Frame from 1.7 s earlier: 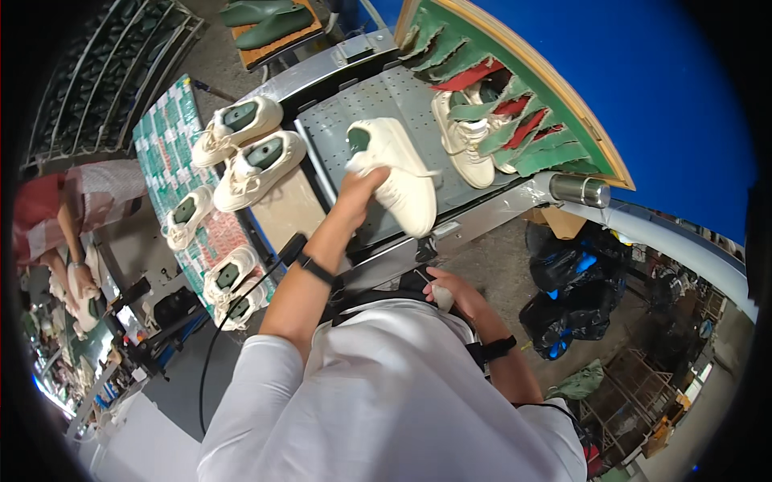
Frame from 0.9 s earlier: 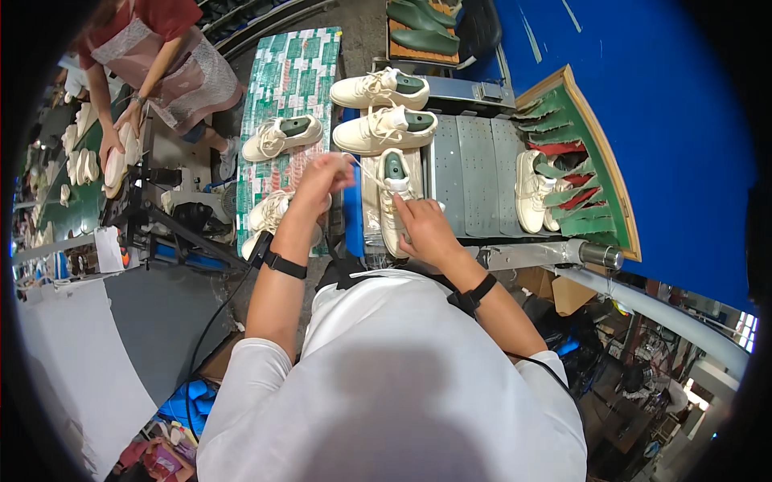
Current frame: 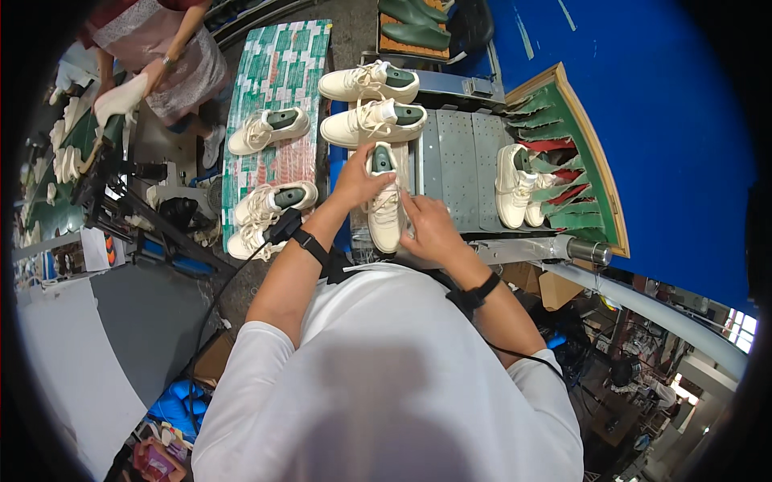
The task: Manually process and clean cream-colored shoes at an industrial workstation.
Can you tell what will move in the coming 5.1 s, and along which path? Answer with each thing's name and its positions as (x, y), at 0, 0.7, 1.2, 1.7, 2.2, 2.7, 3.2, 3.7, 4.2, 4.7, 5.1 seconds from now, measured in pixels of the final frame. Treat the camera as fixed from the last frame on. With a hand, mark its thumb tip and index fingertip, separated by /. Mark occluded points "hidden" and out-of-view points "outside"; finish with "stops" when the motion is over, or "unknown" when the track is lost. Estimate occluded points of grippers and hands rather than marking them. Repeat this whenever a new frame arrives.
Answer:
cream sneaker with green last: (382, 198) (387, 201) (389, 202) (388, 202) (387, 203) (382, 203) (349, 184) (281, 162) (266, 166) stops
cream sneaker with green last: (513, 187) (513, 187) (513, 187) (513, 187) (513, 187) (513, 187) (513, 187) (513, 187) (485, 183) (396, 200) (392, 201)
small white-handled metal pick tool: hidden hidden hidden hidden (409, 226) (412, 228) hidden hidden hidden (444, 269) (405, 236)
left hand: (394, 178)/(376, 146) (397, 180)/(383, 147) (401, 181)/(387, 147) (402, 181)/(388, 147) (399, 181)/(388, 147) (378, 182)/(370, 148) (346, 185)/(323, 152) (289, 154)/(288, 128) (500, 191)/(475, 166) (408, 207)/(389, 184) (334, 168)/(329, 159)
right hand: (408, 235)/(408, 196) (409, 239)/(412, 205) (409, 236)/(407, 202) (405, 238)/(396, 205) (401, 228)/(392, 213) (407, 231)/(404, 198) (427, 229)/(428, 215) (430, 256)/(432, 239) (475, 295)/(472, 289) (443, 259)/(433, 245) (402, 240)/(400, 199)

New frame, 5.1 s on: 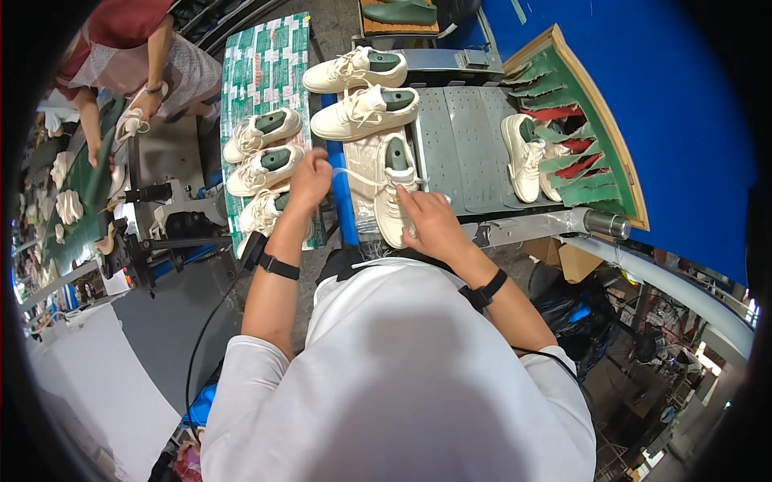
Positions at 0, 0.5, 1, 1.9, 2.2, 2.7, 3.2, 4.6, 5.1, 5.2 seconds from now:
cream sneaker with green last: (394, 190) (393, 187) (393, 192) (394, 192) (395, 191) (395, 192) (394, 192) (261, 78) stops
small white-handled metal pick tool: (410, 227) (394, 252) (440, 249) (430, 237) (427, 235) (436, 234) (431, 247) hidden hidden hidden
left hand: (331, 163)/(326, 154) (396, 170)/(389, 138) (402, 170)/(389, 142) (407, 172)/(395, 144) (409, 172)/(396, 142) (406, 171)/(397, 141) (406, 171)/(397, 142) (264, 83)/(259, 62) (484, 177)/(459, 154) (497, 170)/(468, 149)
right hand: (408, 230)/(400, 188) (397, 263)/(373, 244) (442, 243)/(439, 204) (430, 236)/(426, 200) (425, 235)/(416, 199) (431, 241)/(420, 217) (427, 249)/(422, 212) (432, 248)/(427, 232) (451, 259)/(443, 244) (456, 260)/(448, 245)

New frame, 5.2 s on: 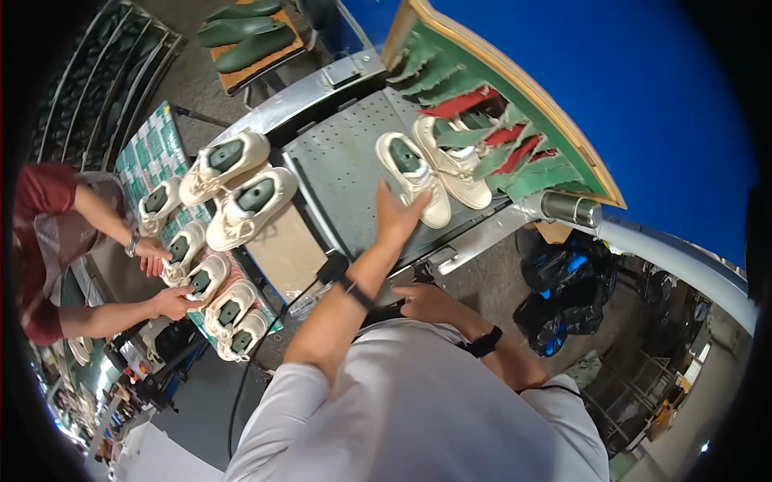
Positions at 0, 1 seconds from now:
cream sneaker with green last: (414, 178) (305, 281)
left hand: (422, 199)/(384, 181) (295, 282)/(288, 276)
right hand: (406, 309)/(396, 290) (342, 314)/(324, 281)

